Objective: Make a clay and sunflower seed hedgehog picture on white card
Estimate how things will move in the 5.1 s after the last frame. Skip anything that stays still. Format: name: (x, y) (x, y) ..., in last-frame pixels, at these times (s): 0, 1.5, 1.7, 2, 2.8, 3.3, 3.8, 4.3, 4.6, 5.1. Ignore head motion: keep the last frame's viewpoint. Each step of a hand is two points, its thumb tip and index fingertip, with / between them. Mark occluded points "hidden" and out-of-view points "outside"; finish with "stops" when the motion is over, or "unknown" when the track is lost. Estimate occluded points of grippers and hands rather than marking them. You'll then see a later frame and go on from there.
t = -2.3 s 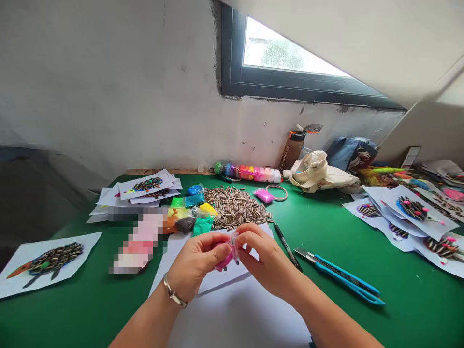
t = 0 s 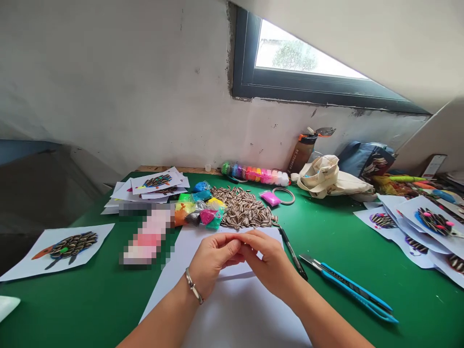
left hand: (244, 240)/(248, 240) (242, 239)/(243, 251) (243, 240)/(243, 252) (242, 240)/(242, 252) (245, 243)/(243, 251) (245, 245)/(242, 254) (247, 249)/(244, 254) (248, 247)/(244, 256) (245, 244)/(242, 252) (244, 242)/(239, 249)
right hand: (243, 247)/(229, 241) (245, 245)/(241, 250) (246, 243)/(241, 250) (244, 244)/(240, 251) (245, 246)/(240, 253) (245, 247)/(239, 252) (245, 249)/(241, 255) (246, 250)/(241, 256) (246, 247)/(243, 253) (248, 240)/(249, 249)

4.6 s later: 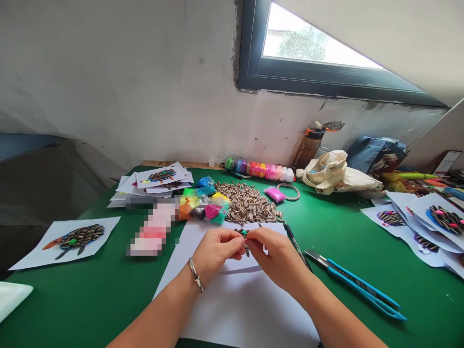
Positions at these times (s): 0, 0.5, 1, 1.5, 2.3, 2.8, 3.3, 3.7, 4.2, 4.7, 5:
tiny pink clay ball: hidden hidden hidden (235, 228) hidden hidden hidden (249, 223) (247, 226) hidden hidden
left hand: (251, 239)/(248, 246) (250, 236)/(244, 244) (241, 229)/(240, 230) (239, 226)/(235, 224) (246, 235)/(246, 234) (243, 231)/(243, 229) (238, 226)/(236, 229) (237, 226)/(235, 225) (234, 223)/(231, 228) (232, 220)/(225, 235) (229, 217)/(225, 234)
right hand: (252, 241)/(248, 248) (253, 235)/(254, 243) (256, 231)/(255, 240) (257, 232)/(251, 236) (248, 241)/(240, 251) (247, 245)/(235, 248) (258, 227)/(256, 233) (255, 230)/(247, 226) (253, 231)/(246, 233) (250, 236)/(250, 243) (248, 233)/(262, 249)

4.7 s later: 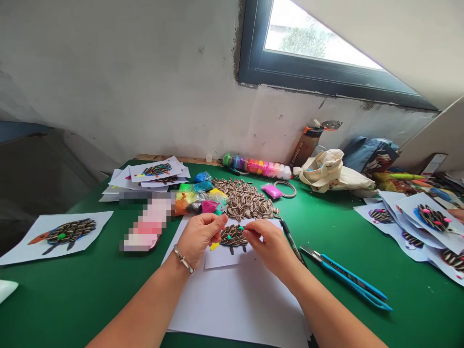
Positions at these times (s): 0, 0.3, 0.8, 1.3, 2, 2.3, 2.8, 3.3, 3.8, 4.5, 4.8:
left hand: (230, 216)/(222, 230) (226, 213)/(222, 229) (228, 214)/(226, 226) (227, 215)/(225, 222) (229, 218)/(226, 223) (234, 222)/(233, 223) (243, 227)/(244, 222) (216, 219)/(218, 215) (212, 220)/(217, 214) (219, 225)/(224, 226) (219, 225)/(224, 226)
right hand: (247, 232)/(246, 239) (245, 229)/(258, 245) (247, 230)/(240, 230) (242, 234)/(236, 236) (249, 238)/(238, 240) (251, 231)/(240, 227) (242, 237)/(235, 237) (247, 231)/(245, 233) (252, 229)/(244, 229) (252, 235)/(243, 235) (253, 236)/(242, 237)

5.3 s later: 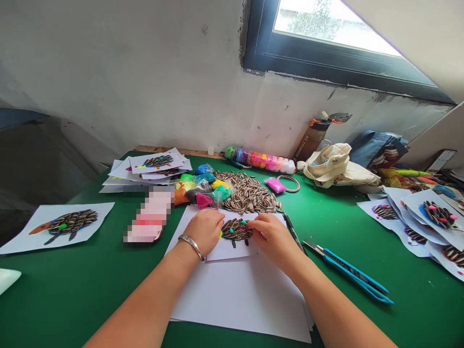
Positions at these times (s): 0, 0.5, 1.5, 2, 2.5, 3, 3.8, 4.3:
white card with yellow-headed seed hedgehog: (234, 235) (234, 235) (234, 235) (231, 236) (239, 234) (242, 226) stops
left hand: (222, 219)/(226, 219) (221, 220)/(226, 220) (220, 219)/(226, 221) (219, 219)/(225, 220) (219, 215)/(223, 213) (227, 209)/(221, 199) (234, 218)/(219, 196) (234, 216)/(219, 196)
right hand: (256, 229)/(244, 229) (255, 230)/(244, 230) (264, 220)/(256, 221) (258, 225)/(249, 210) (265, 215)/(260, 215) (265, 211)/(263, 209) (262, 213)/(258, 211) (263, 213)/(259, 211)

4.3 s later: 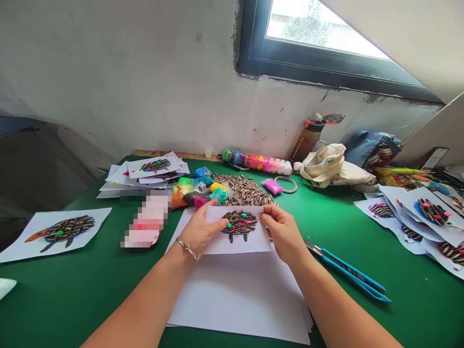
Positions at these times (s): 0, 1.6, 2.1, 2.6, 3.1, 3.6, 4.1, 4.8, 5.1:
white card with yellow-headed seed hedgehog: (236, 228) (162, 159) (150, 162) stops
blank white paper sheet: (233, 279) (233, 279) (233, 279) (233, 279) (233, 279) (235, 271) (241, 268) stops
left hand: (231, 218)/(217, 199) (146, 158)/(142, 155) (132, 154)/(126, 144) (225, 252)/(233, 234) (238, 268)/(238, 236) (241, 271)/(240, 238) (233, 251)/(230, 228) (226, 241)/(223, 221) (228, 238)/(222, 217)
right hand: (260, 215)/(256, 213) (264, 207)/(260, 209) (258, 212)/(254, 212) (251, 246)/(246, 253) (258, 226)/(250, 226) (251, 222)/(242, 217) (243, 226)/(236, 223) (241, 230)/(232, 223) (245, 235)/(237, 229)

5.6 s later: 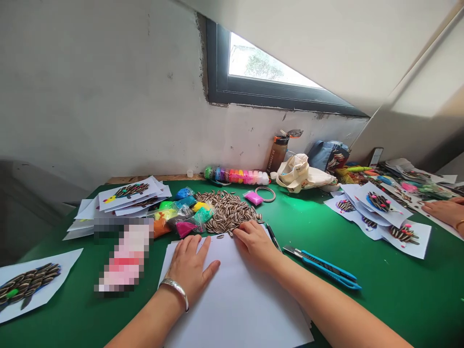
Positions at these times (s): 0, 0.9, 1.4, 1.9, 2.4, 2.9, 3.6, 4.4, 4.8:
blank white paper sheet: (223, 289) (223, 289) (223, 289) (223, 289) (223, 289) (223, 289) (229, 285) (232, 238) (235, 253)
right hand: (239, 237)/(234, 237) (226, 253)/(221, 254) (228, 337)/(215, 326) (266, 246)/(258, 237) (262, 234)/(257, 231) (262, 231)/(259, 235) (256, 244)/(255, 240) (273, 224)/(261, 224) (289, 220)/(262, 216)

